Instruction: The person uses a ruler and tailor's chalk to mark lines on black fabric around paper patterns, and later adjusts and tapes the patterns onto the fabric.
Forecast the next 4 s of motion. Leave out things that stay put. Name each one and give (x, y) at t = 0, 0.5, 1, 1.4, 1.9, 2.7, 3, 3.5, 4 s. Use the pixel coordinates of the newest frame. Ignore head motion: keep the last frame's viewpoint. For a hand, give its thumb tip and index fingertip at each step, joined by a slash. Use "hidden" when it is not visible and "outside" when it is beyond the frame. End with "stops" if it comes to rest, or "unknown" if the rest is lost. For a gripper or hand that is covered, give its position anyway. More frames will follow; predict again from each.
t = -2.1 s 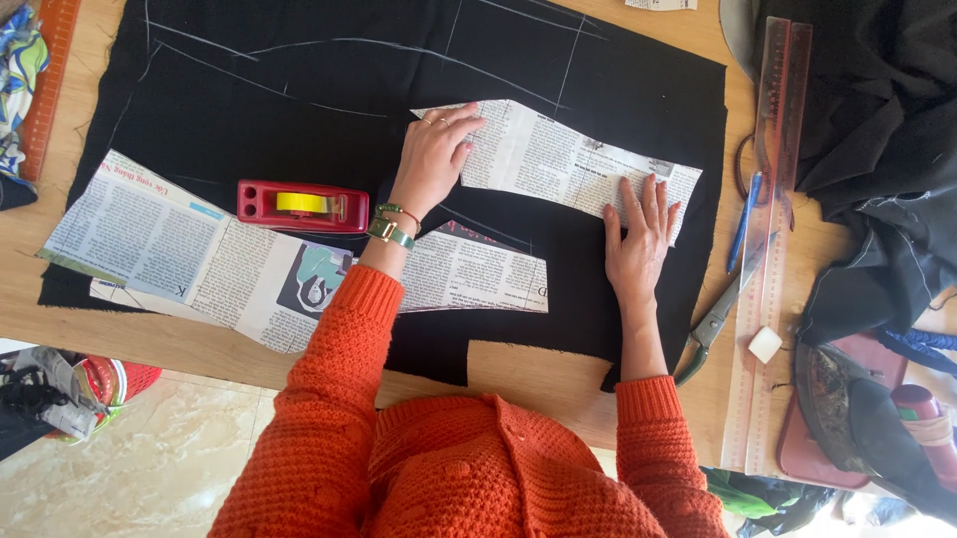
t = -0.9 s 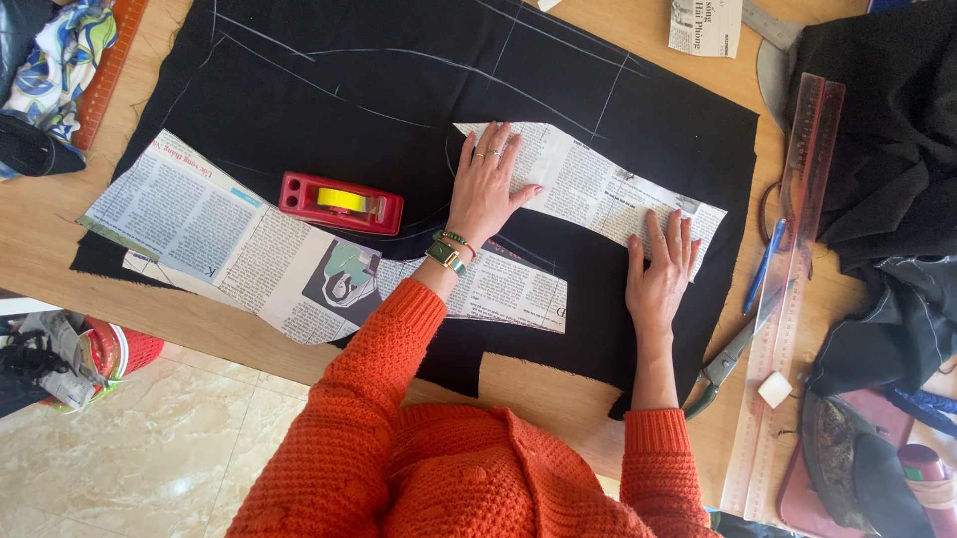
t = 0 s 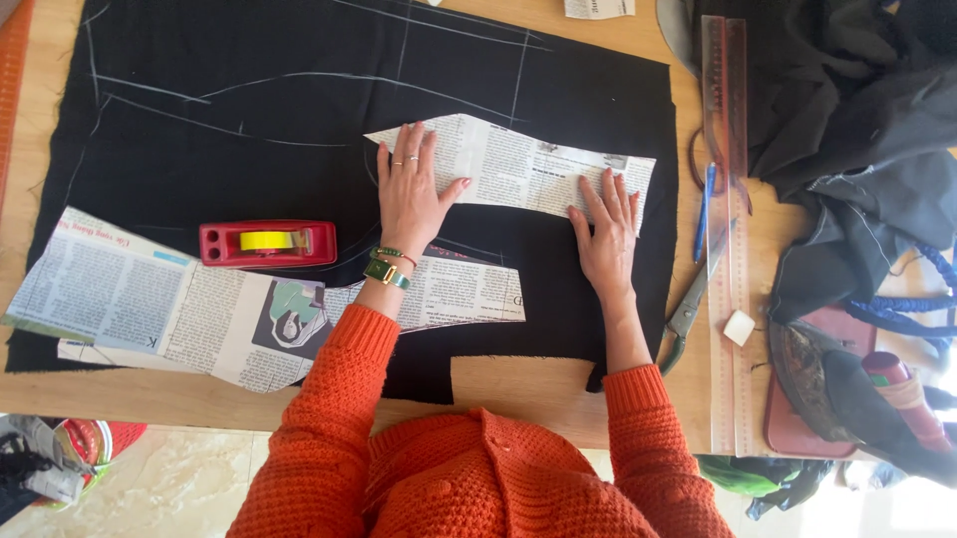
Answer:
chalk-marked black fabric: (353, 185) (353, 185) (353, 185) (359, 168) (361, 163) (358, 185) stops
left hand: (470, 180)/(433, 134) (471, 180)/(446, 134) stops
right hand: (568, 206)/(581, 178) (569, 205)/(583, 177) (635, 223)/(688, 212) (623, 222)/(634, 210) (578, 237)/(608, 215) (619, 232)/(649, 207) (585, 219)/(599, 195) stops

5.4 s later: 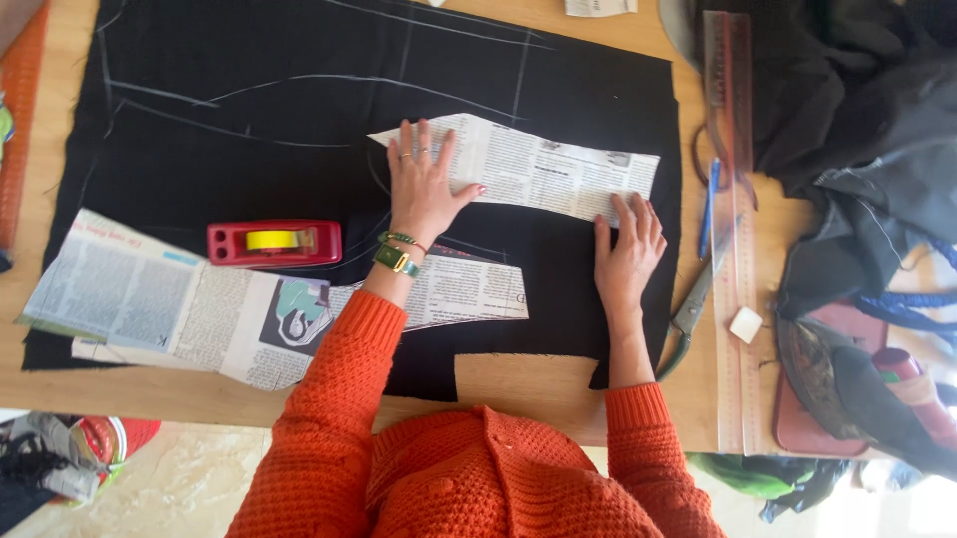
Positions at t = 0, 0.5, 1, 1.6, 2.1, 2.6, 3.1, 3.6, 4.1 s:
left hand: (481, 190)/(452, 133) (481, 186)/(452, 132) (483, 186)/(452, 132) (485, 188)/(453, 134) (484, 190)/(453, 134) (482, 188)/(451, 132) (461, 169)/(451, 133) (448, 167)/(446, 134) (457, 179)/(445, 136)

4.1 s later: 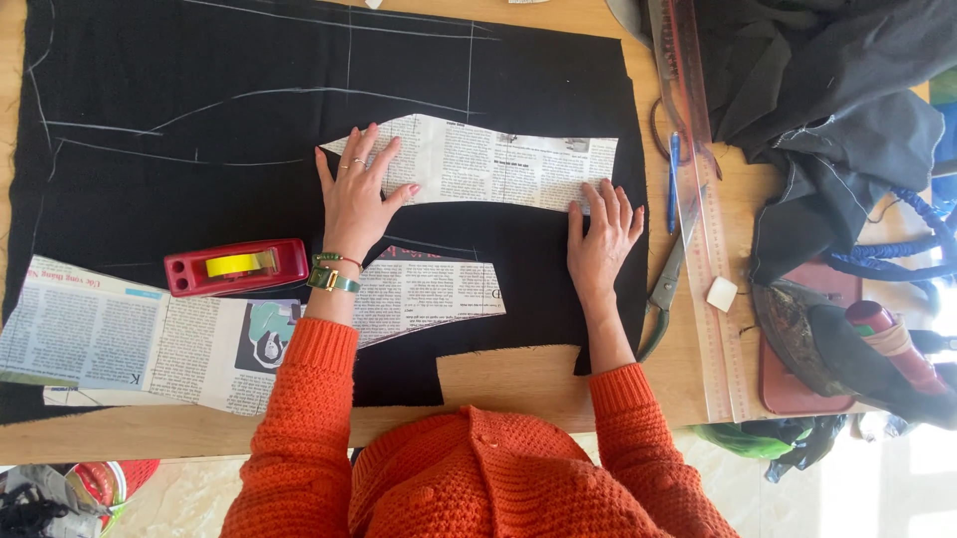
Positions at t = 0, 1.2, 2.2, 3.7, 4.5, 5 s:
red tape dispenser with yellow tape: (236, 267) (236, 267) (208, 252) (498, 166) stops
white tailor's chalk: (721, 294) (721, 294) (721, 294) hidden (735, 293) (650, 188)
left hand: (416, 183)/(399, 141) (432, 191)/(397, 145) (439, 194)/(403, 148) (427, 169)/(407, 130) (606, 240)/(601, 217) (599, 208)/(612, 165)
right hand: (572, 204)/(583, 186) (512, 190)/(515, 163) (230, 280)/(187, 218) (694, 261)/(725, 247) (723, 291)/(749, 296) (648, 191)/(650, 192)

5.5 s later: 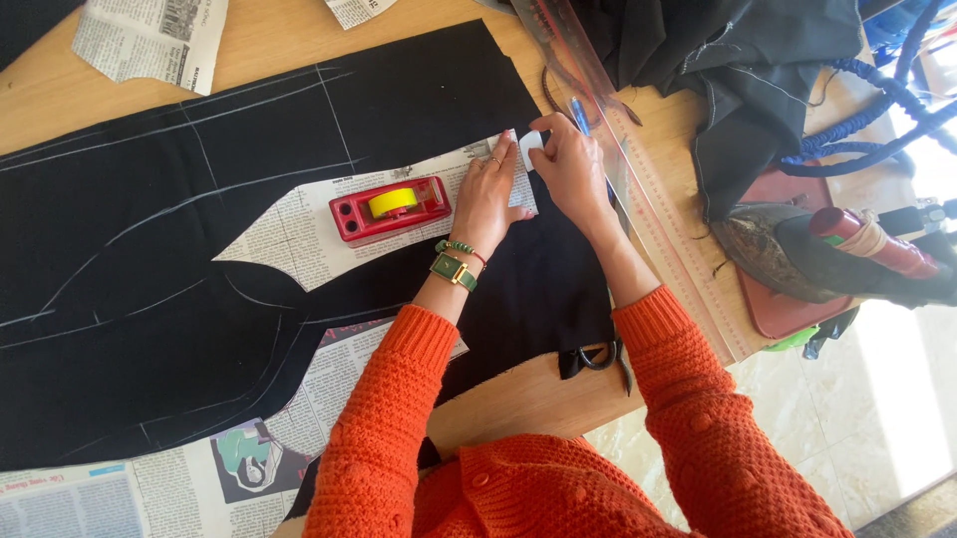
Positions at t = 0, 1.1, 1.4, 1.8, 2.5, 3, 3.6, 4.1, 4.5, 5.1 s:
white tailor's chalk: (531, 149) (537, 163) (538, 175) (568, 240) (478, 136) (530, 109) (436, 135) (392, 149) (297, 136) (339, 162)
left hand: (525, 213)/(514, 146) (524, 207)/(518, 145) (525, 210)/(518, 145) (527, 206)/(520, 144) (530, 208)/(518, 154) (531, 205)/(520, 151) (531, 205)/(522, 151) (535, 205)/(526, 159) (535, 206)/(520, 170) (305, 224)/(306, 198)
right hand: (537, 152)/(536, 126) (545, 166)/(544, 143) (543, 178)/(542, 156) (572, 244)/(567, 220) (493, 129)/(497, 129) (552, 102)/(565, 109) (463, 130)/(467, 130) (421, 148)/(425, 149) (347, 136)/(347, 135) (380, 153)/(384, 152)

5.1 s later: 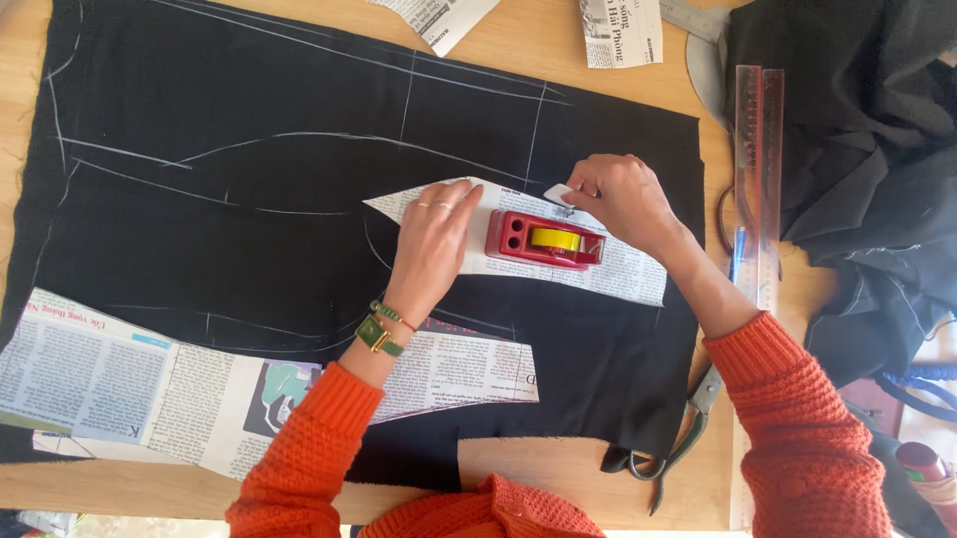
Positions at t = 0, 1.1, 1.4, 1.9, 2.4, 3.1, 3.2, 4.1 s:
white tailor's chalk: (559, 196) (467, 166) (462, 172) (389, 189) (375, 188) (318, 140) (371, 155) (348, 216)
left hand: (463, 218)/(480, 197) (459, 230)/(448, 201) (460, 230)/(446, 198) (460, 229)/(448, 201) (459, 230)/(447, 201) (457, 229)/(443, 204) (457, 231)/(440, 200) (391, 200)/(386, 184)
right hand: (566, 193)/(567, 193) (475, 161)/(477, 161) (471, 167)/(471, 168) (391, 183)/(403, 188) (382, 184)/(393, 183) (326, 148)/(335, 142) (371, 162)/(379, 154) (361, 221)/(353, 207)

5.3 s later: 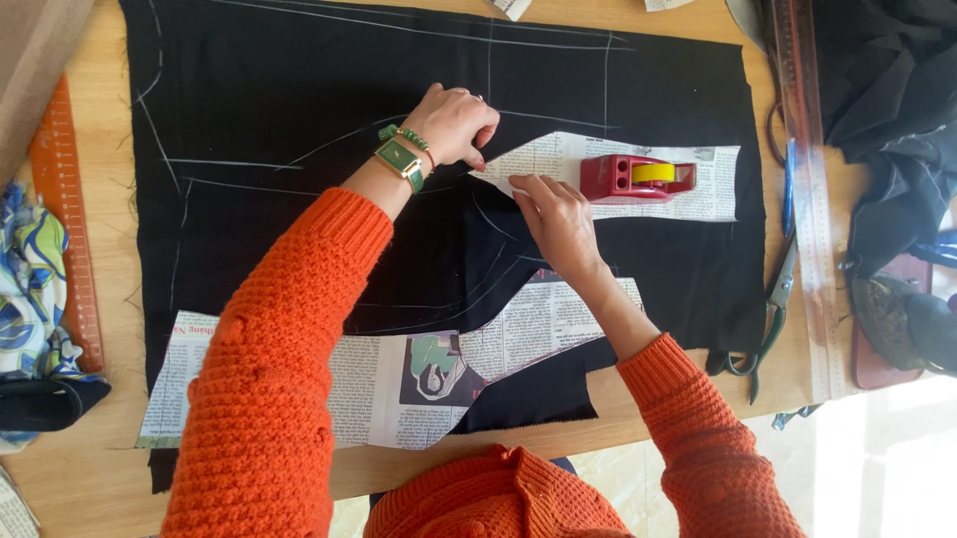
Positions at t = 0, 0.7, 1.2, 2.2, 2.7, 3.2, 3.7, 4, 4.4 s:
white tailor's chalk: hidden (548, 210) (505, 189) (535, 211) (583, 261) (565, 245) (544, 236) (627, 227) (612, 223)
left hand: (483, 171)/(475, 146) (504, 180)/(510, 170) (511, 184)/(508, 167) (528, 204)/(516, 156) (540, 213)/(519, 157) (547, 222)/(516, 151) (539, 217)/(511, 150) (536, 217)/(526, 164) (548, 227)/(572, 217)
right hand: (516, 192)/(515, 186) (554, 217)/(553, 200) (521, 197)/(511, 190) (540, 223)/(540, 210) (588, 269)/(588, 258) (578, 243)/(583, 245) (559, 232)/(567, 238) (635, 233)/(644, 226) (620, 222)/(624, 229)

